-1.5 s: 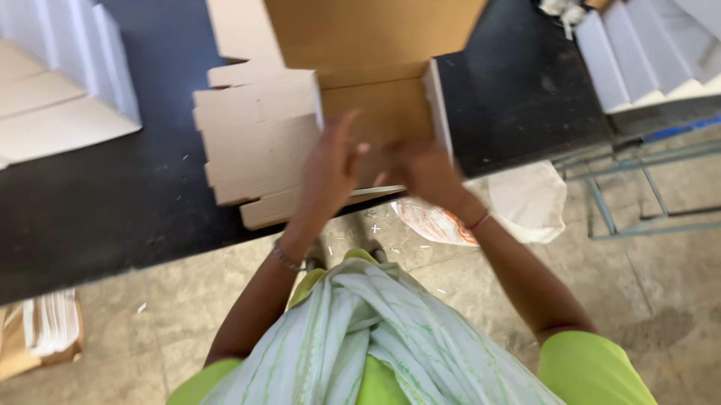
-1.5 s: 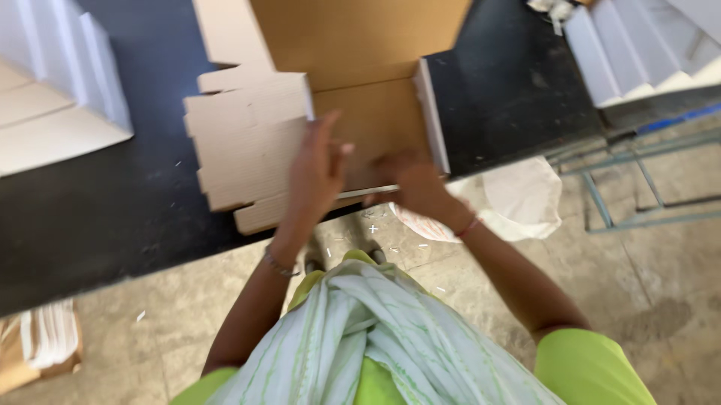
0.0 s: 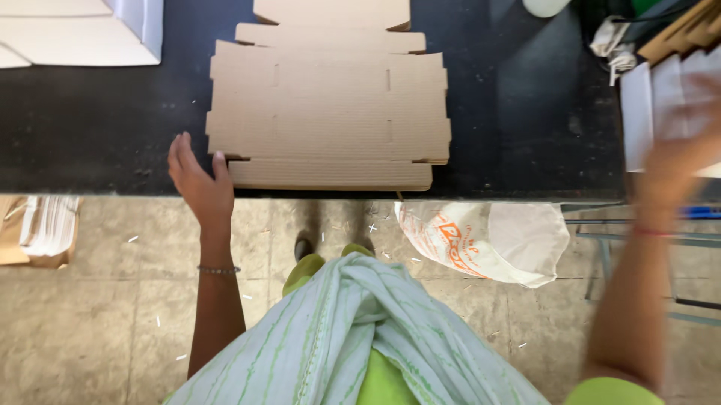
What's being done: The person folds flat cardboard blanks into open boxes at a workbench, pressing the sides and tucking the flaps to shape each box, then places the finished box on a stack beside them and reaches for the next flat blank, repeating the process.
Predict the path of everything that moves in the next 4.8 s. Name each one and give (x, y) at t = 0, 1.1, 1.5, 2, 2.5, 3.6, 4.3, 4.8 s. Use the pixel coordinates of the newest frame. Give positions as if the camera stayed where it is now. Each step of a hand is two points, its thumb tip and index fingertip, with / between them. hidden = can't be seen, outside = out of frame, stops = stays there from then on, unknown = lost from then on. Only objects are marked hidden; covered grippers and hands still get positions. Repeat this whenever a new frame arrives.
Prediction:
white and brown cardboard box: (329, 99) (312, 112) (305, 112) (303, 101) (316, 106) (308, 102) (308, 108) (313, 117)
left hand: (220, 154)/(187, 134) (218, 147)/(191, 130) (199, 147)/(182, 130) (168, 142)/(187, 128) (260, 156)/(254, 127) (303, 84)/(271, 51) (261, 82)/(241, 49) (289, 94)/(278, 73)

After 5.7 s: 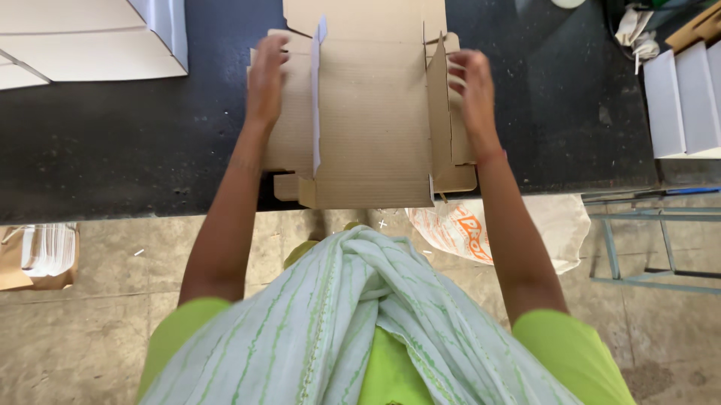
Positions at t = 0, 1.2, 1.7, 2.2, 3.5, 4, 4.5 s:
white and brown cardboard box: (372, 101) (382, 98) (387, 87) (385, 94) (396, 93) (422, 76) (422, 72)
left hand: (274, 38)/(290, 41) (357, 194)/(344, 158) (294, 1)/(314, 10) (293, 2)/(324, 22) (333, 88)/(304, 55) (411, 142)/(402, 116) (409, 125)/(389, 120)
right hand: (477, 53)/(451, 56) (392, 191)/(381, 175) (399, 158)/(390, 153) (398, 160)/(388, 155) (360, 169)/(368, 146) (430, 142)/(422, 129) (415, 132)/(423, 132)

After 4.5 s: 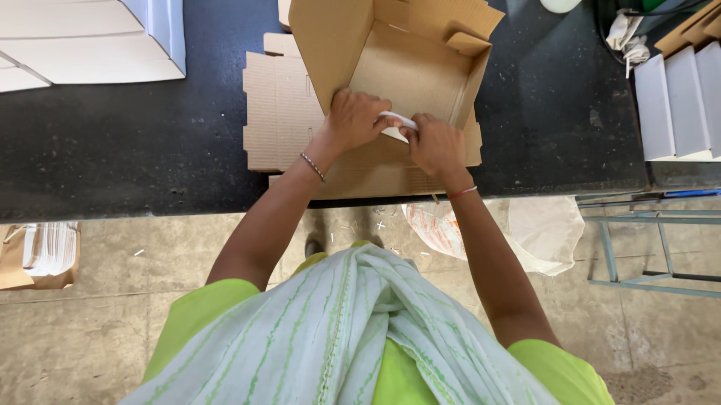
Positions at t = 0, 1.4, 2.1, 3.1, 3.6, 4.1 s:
white and brown cardboard box: (412, 70) (386, 91) (385, 83) (384, 86) (380, 85) (409, 114)
left hand: (400, 121)/(380, 117) (387, 167)/(367, 128) (372, 133)/(371, 115) (389, 141)/(376, 134) (390, 141)/(379, 138) (395, 184)/(405, 168)
right hand: (405, 128)/(414, 129) (450, 151)/(439, 130) (444, 126)/(429, 113) (411, 152)/(416, 129) (401, 159)/(413, 135) (511, 113)/(501, 105)

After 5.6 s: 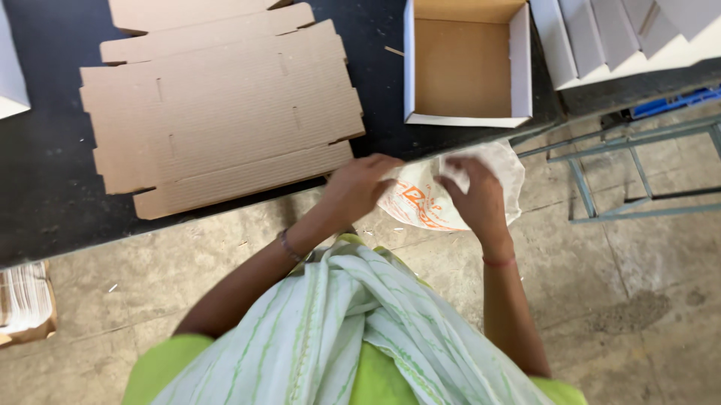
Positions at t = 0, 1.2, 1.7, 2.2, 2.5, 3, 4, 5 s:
white and brown cardboard box: (464, 62) (464, 61) (469, 46) stops
white and brown cardboard box: (225, 107) (225, 107) (225, 107) (225, 107) (225, 107) (225, 107) (225, 107) (287, 86)
left hand: (393, 185)/(401, 164) (364, 152)/(371, 153) (427, 219)/(435, 189) (499, 107)/(514, 74) (578, 44)/outside (472, 235)/(490, 232) (256, 243)/(256, 229) (131, 185)/(99, 168)
right hand: (444, 181)/(449, 170) (468, 132)/(457, 126) (580, 55)/(612, 19) (520, 171)/(505, 170) (489, 286)/(483, 282) (480, 306)/(465, 296) (339, 188)/(341, 185) (336, 118)/(367, 95)

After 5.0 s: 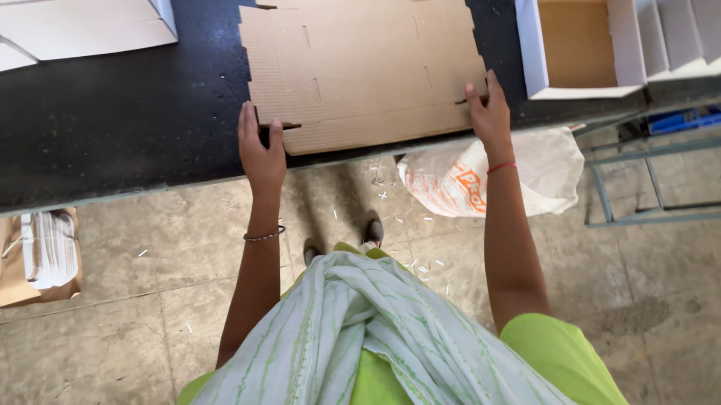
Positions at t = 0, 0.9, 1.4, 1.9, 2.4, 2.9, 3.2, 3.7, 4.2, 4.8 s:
white and brown cardboard box: (366, 62) (372, 52) (384, 44) (375, 58) (375, 57) (380, 56) (374, 59) (373, 60) (378, 59) (381, 50)
left hand: (277, 120)/(249, 102) (278, 112)/(263, 97) (366, 105)/(347, 73) (381, 101)/(358, 67) (363, 42)/(325, 10) (325, 13)/(295, 2) (334, 39)/(323, 5) (350, 28)/(343, 15) outside (316, 140)/(313, 137)
right hand: (465, 79)/(490, 63) (510, 66)/(503, 61) (422, 85)/(434, 56) (399, 88)/(394, 68) (389, 32)/outside (425, 8)/outside (405, 27)/(420, 1) (388, 25)/(392, 14) outside (493, 117)/(477, 124)

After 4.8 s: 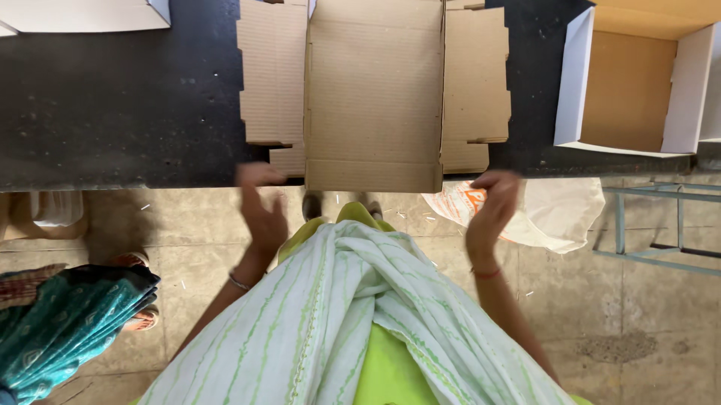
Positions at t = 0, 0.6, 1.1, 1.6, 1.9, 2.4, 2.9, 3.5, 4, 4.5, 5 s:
white and brown cardboard box: (374, 84) (374, 88) (391, 67) (388, 68) (388, 70) (385, 71) (397, 72) (396, 50) (430, 26) (425, 30) (366, 57)
left hand: (284, 180)/(284, 172) (334, 173)/(335, 140) (248, 48)/(269, 32) outside outside (305, 3)/outside (345, 42)/outside (330, 51)/(292, 17) (411, 97)/(398, 70) (407, 92)/(385, 82) (292, 27)/outside
right hand: (491, 180)/(475, 178) (375, 205)/(370, 181) (401, 145)/(391, 138) (402, 146)/(389, 139) (398, 152)/(373, 134) (381, 155)/(342, 134) (382, 157)/(376, 151) (361, 129)/(367, 106) (416, 104)/(421, 93) (414, 96)/(425, 97) (464, 93)/(439, 62)

